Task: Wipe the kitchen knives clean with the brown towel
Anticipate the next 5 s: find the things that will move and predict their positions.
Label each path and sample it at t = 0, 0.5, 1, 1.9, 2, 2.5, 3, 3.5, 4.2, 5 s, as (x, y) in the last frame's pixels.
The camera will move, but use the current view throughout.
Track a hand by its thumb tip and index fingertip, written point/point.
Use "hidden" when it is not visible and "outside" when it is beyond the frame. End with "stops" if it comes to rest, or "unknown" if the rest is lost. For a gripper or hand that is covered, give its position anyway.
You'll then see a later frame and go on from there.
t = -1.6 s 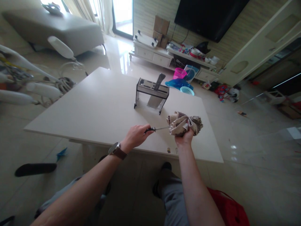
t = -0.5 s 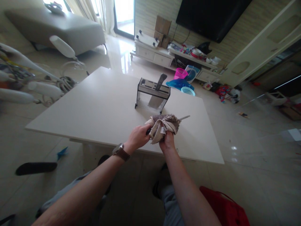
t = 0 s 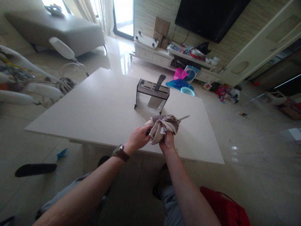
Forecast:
black-handled honing steel: (166, 124) (165, 124) (165, 124) (160, 129) (160, 129) (162, 129) (159, 128) (165, 124) (162, 130) (164, 123)
brown towel: (163, 127) (163, 127) (163, 127) (172, 125) (176, 125) (188, 125) (173, 125) (162, 127) (180, 125) (162, 126)
left hand: (149, 134)/(153, 131) (149, 134)/(152, 132) (150, 134)/(153, 131) (154, 132)/(151, 133) (153, 132)/(150, 133) (149, 131)/(146, 132) (152, 130)/(150, 131) (149, 131)/(151, 129) (154, 132)/(150, 134) (150, 131)/(151, 128)
right hand: (162, 124)/(163, 122) (163, 124)/(163, 122) (163, 124)/(163, 122) (175, 121)/(171, 120) (179, 121)/(174, 119) (190, 122)/(185, 117) (174, 122)/(173, 121) (162, 124)/(162, 122) (184, 122)/(179, 119) (160, 124)/(161, 123)

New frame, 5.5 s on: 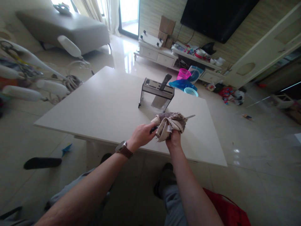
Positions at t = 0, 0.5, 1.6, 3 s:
black-handled honing steel: (170, 124) (165, 130) (170, 121) (166, 129)
left hand: (157, 130)/(157, 128) (158, 134)/(154, 133) (157, 127)/(155, 132) (157, 129)/(151, 134)

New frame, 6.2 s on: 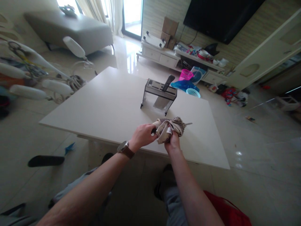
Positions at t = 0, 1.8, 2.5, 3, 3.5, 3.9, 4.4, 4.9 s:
black-handled honing steel: (169, 128) (167, 131) (169, 130) (172, 124) (174, 125) (167, 128) (167, 126) (171, 117)
brown towel: (170, 128) (185, 128) (191, 128) (172, 127) (172, 127) (181, 126) (191, 125) (171, 126)
left hand: (157, 133)/(156, 132) (159, 133)/(155, 135) (157, 132)/(154, 133) (158, 131)/(157, 129) (156, 132)/(160, 128) (158, 131)/(155, 132) (155, 128)/(151, 133) (157, 124)/(155, 131)
right hand: (170, 125)/(169, 124) (186, 124)/(185, 122) (192, 125)/(189, 121) (172, 125)/(173, 123) (171, 126)/(173, 123) unknown

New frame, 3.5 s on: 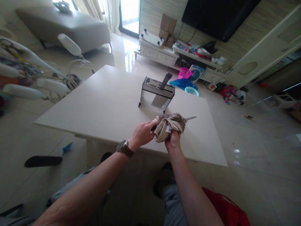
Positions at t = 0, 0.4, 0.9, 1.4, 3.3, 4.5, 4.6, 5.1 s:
black-handled honing steel: (171, 123) (165, 127) (165, 125) (169, 116) (173, 120) (167, 125) (166, 124) (172, 121)
brown towel: (169, 126) (179, 125) (189, 124) (169, 124) (168, 122) (184, 122) (178, 122) (168, 122)
left hand: (154, 131)/(158, 127) (156, 130)/(152, 131) (152, 126)/(149, 131) (155, 123)/(152, 130) (156, 128)/(155, 129) (154, 127)/(150, 131) (155, 127)/(151, 132) (157, 128)/(153, 134)

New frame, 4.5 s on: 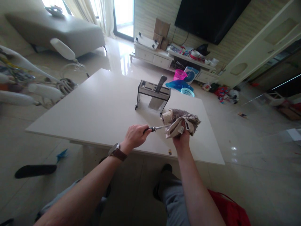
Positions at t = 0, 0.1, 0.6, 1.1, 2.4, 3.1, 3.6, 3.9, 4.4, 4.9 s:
black-handled honing steel: (164, 126) (163, 126) (169, 122) (165, 128) (168, 120) (163, 129) (161, 125) (162, 114) (167, 121) (162, 128)
brown towel: (181, 122) (174, 123) (165, 124) (187, 123) (164, 124) (183, 123) (180, 123) (179, 123) (163, 125) (178, 123)
left hand: (151, 129)/(148, 134) (152, 129)/(148, 135) (153, 130)/(150, 137) (153, 131)/(149, 137) (157, 130)/(154, 136) (153, 132)/(148, 140) (148, 126)/(143, 136) (148, 123)/(146, 133) (154, 128)/(152, 137) (152, 128)/(149, 137)
right hand: (180, 122)/(178, 121) (174, 123)/(174, 121) (164, 124)/(166, 121) (188, 122)/(186, 120) (163, 125)/(166, 122) (183, 123)/(183, 121) unknown

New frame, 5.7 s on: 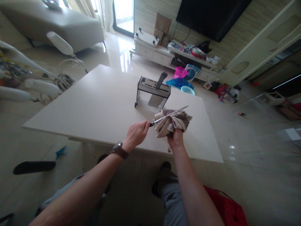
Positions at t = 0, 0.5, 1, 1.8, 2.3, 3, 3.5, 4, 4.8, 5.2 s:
black-handled honing steel: (164, 117) (167, 121) (164, 126) (167, 115) (168, 118) (164, 127) (163, 117) (166, 119) (163, 125) (164, 127)
brown towel: (173, 122) (171, 122) (191, 123) (167, 123) (165, 123) (185, 122) (188, 123) (163, 124) (177, 122) (189, 124)
left hand: (150, 123)/(148, 129) (152, 125)/(149, 130) (150, 126)/(146, 132) (155, 124)/(151, 135) (157, 126)/(153, 136) (154, 129)/(147, 138) (151, 124)/(146, 133) (154, 127)/(151, 134) (153, 128)/(149, 133) (152, 129)/(147, 134)
right hand: (172, 121)/(173, 118) (170, 122)/(173, 119) (192, 120)/(188, 118) (166, 122)/(168, 120) (163, 124)/(164, 121) (184, 121)/(185, 119) (190, 120)/(187, 118) (161, 123)/(162, 121) (177, 121)/(177, 120) (191, 122)/(187, 119)

